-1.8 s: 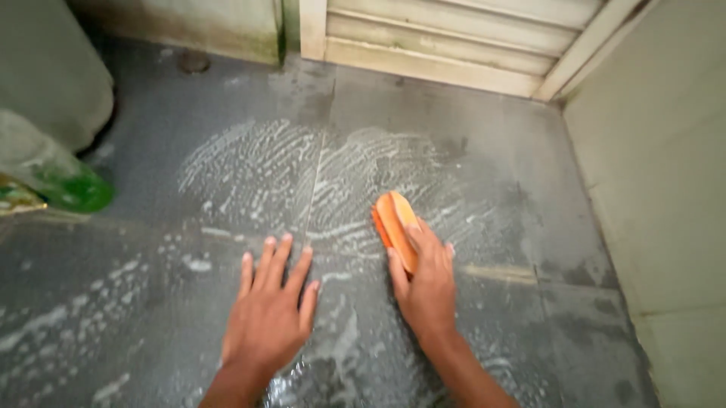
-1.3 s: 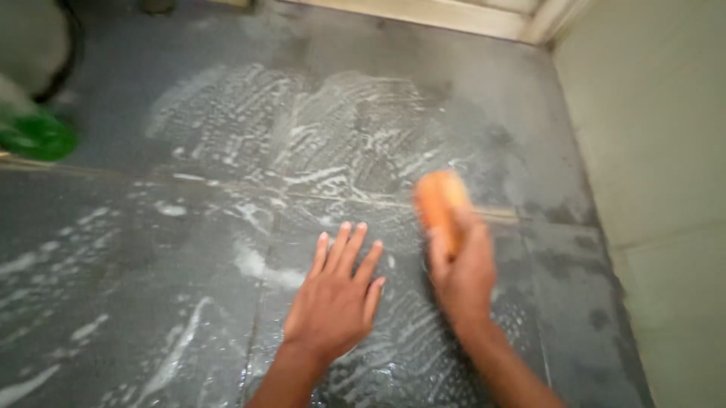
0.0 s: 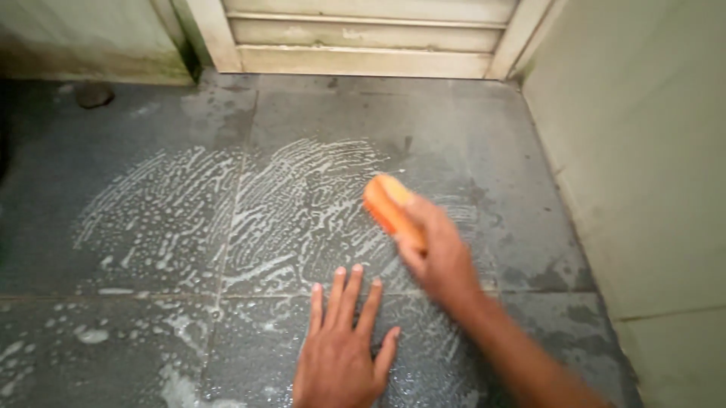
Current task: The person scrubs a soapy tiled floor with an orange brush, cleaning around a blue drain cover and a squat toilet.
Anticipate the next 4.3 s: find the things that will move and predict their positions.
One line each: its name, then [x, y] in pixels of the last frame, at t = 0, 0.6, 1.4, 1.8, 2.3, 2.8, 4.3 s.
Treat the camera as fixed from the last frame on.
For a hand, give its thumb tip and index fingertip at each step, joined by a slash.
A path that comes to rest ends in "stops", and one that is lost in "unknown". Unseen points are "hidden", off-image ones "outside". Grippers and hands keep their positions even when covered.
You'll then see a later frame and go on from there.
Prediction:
orange scrub brush: [395, 211] [459, 172] [485, 311] [499, 342] [363, 384] [361, 381] [399, 318]
left hand: [398, 332]/[375, 283] [443, 335]/[427, 287] [307, 363]/[298, 317] [308, 399]/[295, 339] outside/[236, 374] [245, 405]/[212, 363] [308, 370]/[278, 319]
right hand: [411, 229]/[426, 196] [444, 202]/[467, 171] [469, 341]/[504, 321] [485, 375]/[516, 344] outside/[402, 389] [381, 407]/[388, 378] [399, 355]/[421, 326]

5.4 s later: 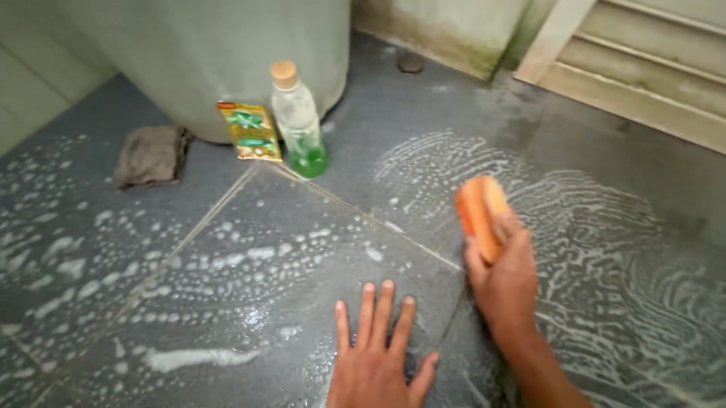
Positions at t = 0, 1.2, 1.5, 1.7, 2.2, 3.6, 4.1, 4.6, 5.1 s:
orange scrub brush: [483, 218] [441, 233] [449, 200] [423, 206] [433, 171] hidden [345, 169] [274, 210] [180, 299]
left hand: [434, 357]/[407, 299] [344, 285]/[329, 237] [328, 267]/[307, 229] [328, 261]/[302, 221] [329, 253]/[305, 215] [297, 248]/[278, 207] [275, 232]/[263, 195] [187, 251]/[169, 209] [97, 310]/[71, 267]
right hand: [470, 245]/[503, 220] [446, 259]/[470, 231] [439, 227]/[465, 204] [426, 233]/[453, 210] [419, 198]/[444, 176] unknown

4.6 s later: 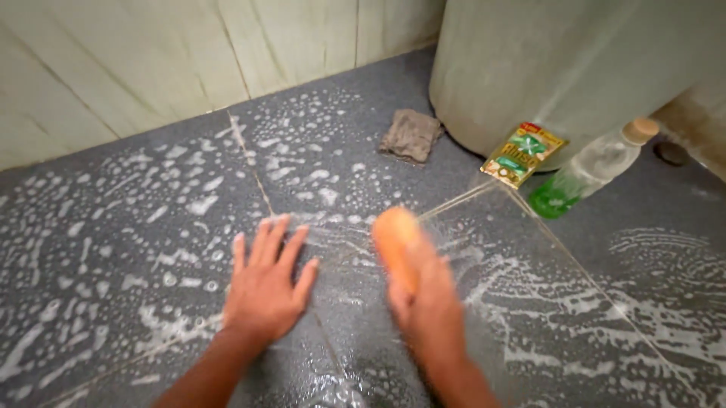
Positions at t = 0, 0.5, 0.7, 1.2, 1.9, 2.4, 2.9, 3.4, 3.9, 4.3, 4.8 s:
orange scrub brush: [399, 247] [301, 310] [339, 236] [363, 209] [331, 307] [444, 272] [580, 350] outside [492, 398] outside [416, 388]
left hand: [312, 267]/[300, 226] [229, 305]/[212, 262] [226, 304]/[210, 266] [235, 297]/[221, 255] [264, 313]/[250, 272] [343, 335]/[322, 284] outside/[389, 345] outside/[424, 383] outside/[392, 386] outside/[373, 369] [302, 365]/[294, 316]
right hand: [400, 281]/[420, 247] [311, 334]/[317, 296] [332, 270]/[350, 236] [348, 239]/[372, 208] [348, 339]/[346, 295] [435, 297]/[456, 261] [550, 368]/[596, 345] outside outside/[507, 399] outside outside/[430, 393]

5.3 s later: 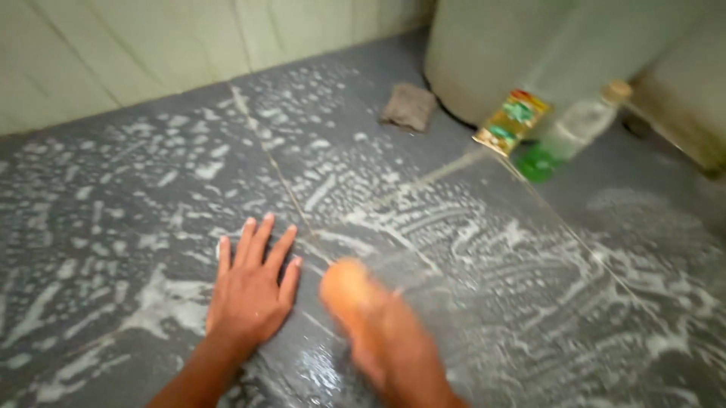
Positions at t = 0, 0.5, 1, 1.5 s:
orange scrub brush: [352, 300] [328, 212] [348, 111] [354, 79]
left hand: [297, 263]/[288, 225] [283, 211]/[268, 178] [294, 168]/[275, 142] [296, 159]/[277, 132]
right hand: [373, 320]/[378, 283] [331, 238]/[334, 199] [342, 138]/[345, 100] [347, 98]/[361, 65]

